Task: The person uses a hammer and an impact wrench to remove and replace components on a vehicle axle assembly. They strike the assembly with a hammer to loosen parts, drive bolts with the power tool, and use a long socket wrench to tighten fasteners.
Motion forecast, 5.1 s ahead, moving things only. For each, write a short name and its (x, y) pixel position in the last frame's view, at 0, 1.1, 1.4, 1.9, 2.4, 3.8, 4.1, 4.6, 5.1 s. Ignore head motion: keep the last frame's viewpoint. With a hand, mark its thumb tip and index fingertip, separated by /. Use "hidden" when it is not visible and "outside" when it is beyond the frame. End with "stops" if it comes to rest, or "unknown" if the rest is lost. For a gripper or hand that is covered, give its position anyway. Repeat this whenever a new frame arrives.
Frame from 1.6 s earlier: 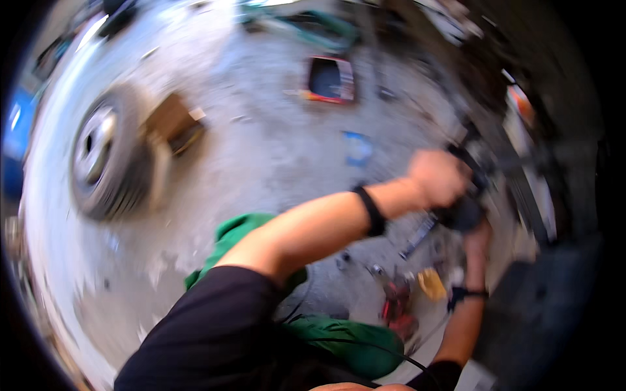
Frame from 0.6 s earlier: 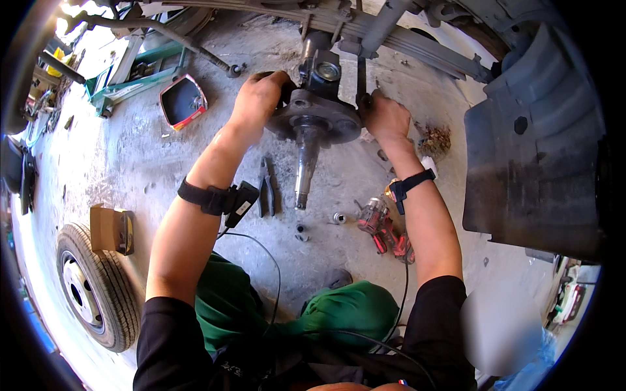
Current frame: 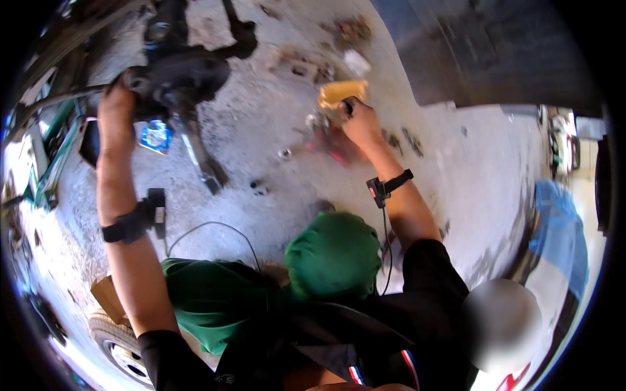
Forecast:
steering knuckle with spindle: (180, 83) (166, 86) (159, 78) (162, 78) (162, 78) (162, 78) (162, 78) (162, 78) hidden
left hand: (134, 94)/(141, 77) (125, 74)/(130, 80) (147, 59)/(151, 70) (24, 144)/(37, 137) outside outside unknown
right hand: (341, 103)/(347, 103) (413, 137)/(411, 136) (287, 77)/(301, 67) unknown

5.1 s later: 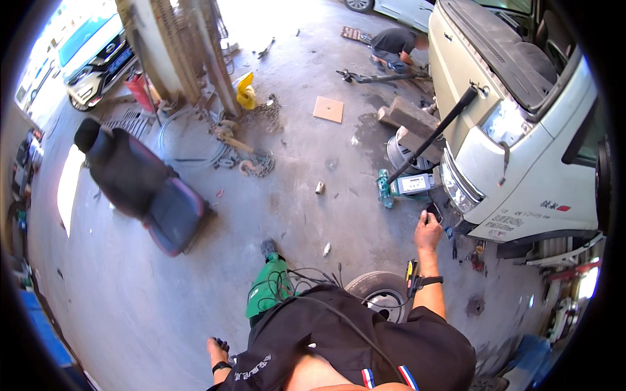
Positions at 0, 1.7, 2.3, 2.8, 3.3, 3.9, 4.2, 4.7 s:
long chrome socket wrench: hidden hidden hidden hidden (381, 51) (381, 51) (375, 42) (372, 13)
left hand: (211, 336)/(216, 338) (258, 32)/(258, 35) (266, 25)/(267, 26) outside/(290, 2) (297, 0)/(296, 2) outside outside outside
right hand: (424, 211)/(423, 216) (387, 45)/(388, 50) (375, 10)/(376, 14) (378, 18)/(378, 21) (372, 27)/(372, 30) (366, 54)/(370, 56) (361, 45)/(363, 47) (370, 22)/(369, 22)

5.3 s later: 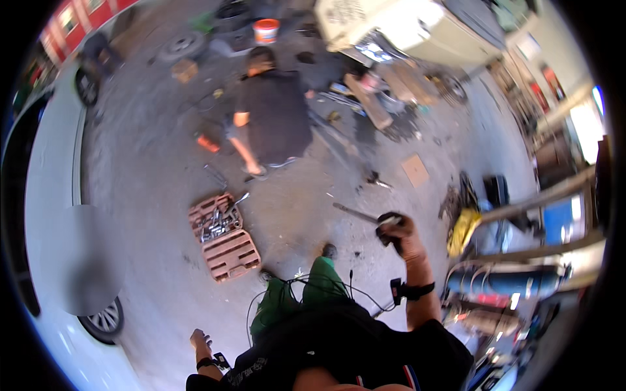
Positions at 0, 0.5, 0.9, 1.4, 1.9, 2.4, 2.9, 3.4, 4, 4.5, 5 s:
long chrome socket wrench: (366, 217) (491, 264) (538, 256) (478, 293) (455, 270) (508, 210) (508, 200) (523, 172) (529, 144) (524, 111) (506, 76)
left hand: (200, 330)/(202, 331) (234, 268)/(236, 272) (278, 237)/(278, 245) (349, 172)/(347, 176) (401, 137)/(397, 139) (441, 128)/(437, 129) (460, 109)/(457, 111) (475, 114)/(473, 116) (480, 105)/(478, 106) (488, 89)/(487, 90) (502, 72)/(499, 69)
right hand: (389, 228)/(386, 223) (475, 258)/(476, 260) (521, 256)/(515, 261) (465, 294)/(462, 297) (448, 284)/(446, 285) (497, 217)/(495, 220) (498, 211)/(497, 211) (515, 181)/(514, 183) (523, 154)/(523, 156) (519, 119)/(520, 120) (503, 81)/(504, 83)

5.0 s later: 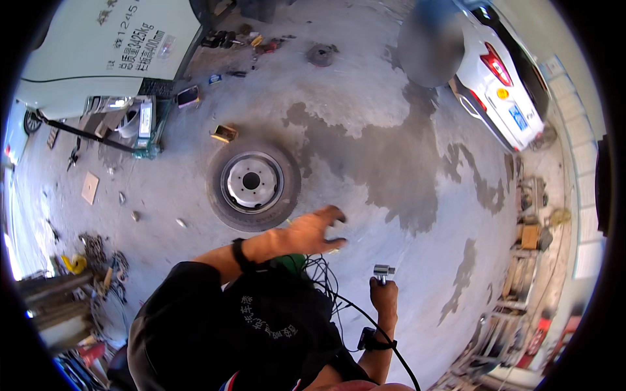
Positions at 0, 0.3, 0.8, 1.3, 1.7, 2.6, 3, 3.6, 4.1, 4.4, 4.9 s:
long chrome socket wrench: (382, 278) (406, 206) (394, 104) (332, 53) (291, 24) (257, 28) (251, 31) stops
left hand: (343, 243)/(343, 220) (414, 207)/(412, 193) (390, 77)/(385, 69) (297, 36)/(295, 39) (256, 20)/(254, 24) (262, 53)/(258, 56) (263, 59)/(258, 59) (267, 49)/(262, 48) (266, 49)/(262, 49) (262, 41)/(257, 38) (232, 30)/(228, 30)
right hand: (373, 278)/(377, 289) (394, 218)/(394, 216) (402, 124)/(407, 124) (370, 65)/(376, 63) (322, 26)/(330, 26) (276, 26)/(283, 28) (269, 30)/(276, 32) stops

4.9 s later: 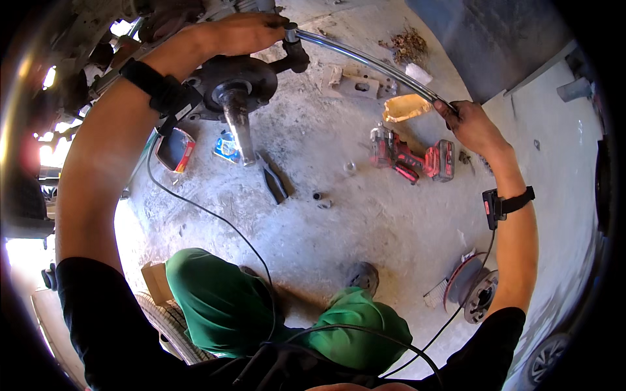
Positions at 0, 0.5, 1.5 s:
long chrome socket wrench: (377, 65) (391, 62) (390, 125)
left hand: (282, 29)/(283, 18) (282, 39)/(278, 30) (443, 191)/(446, 197)
right hand: (437, 105)/(459, 126) (459, 106)/(479, 115) (439, 240)/(449, 253)

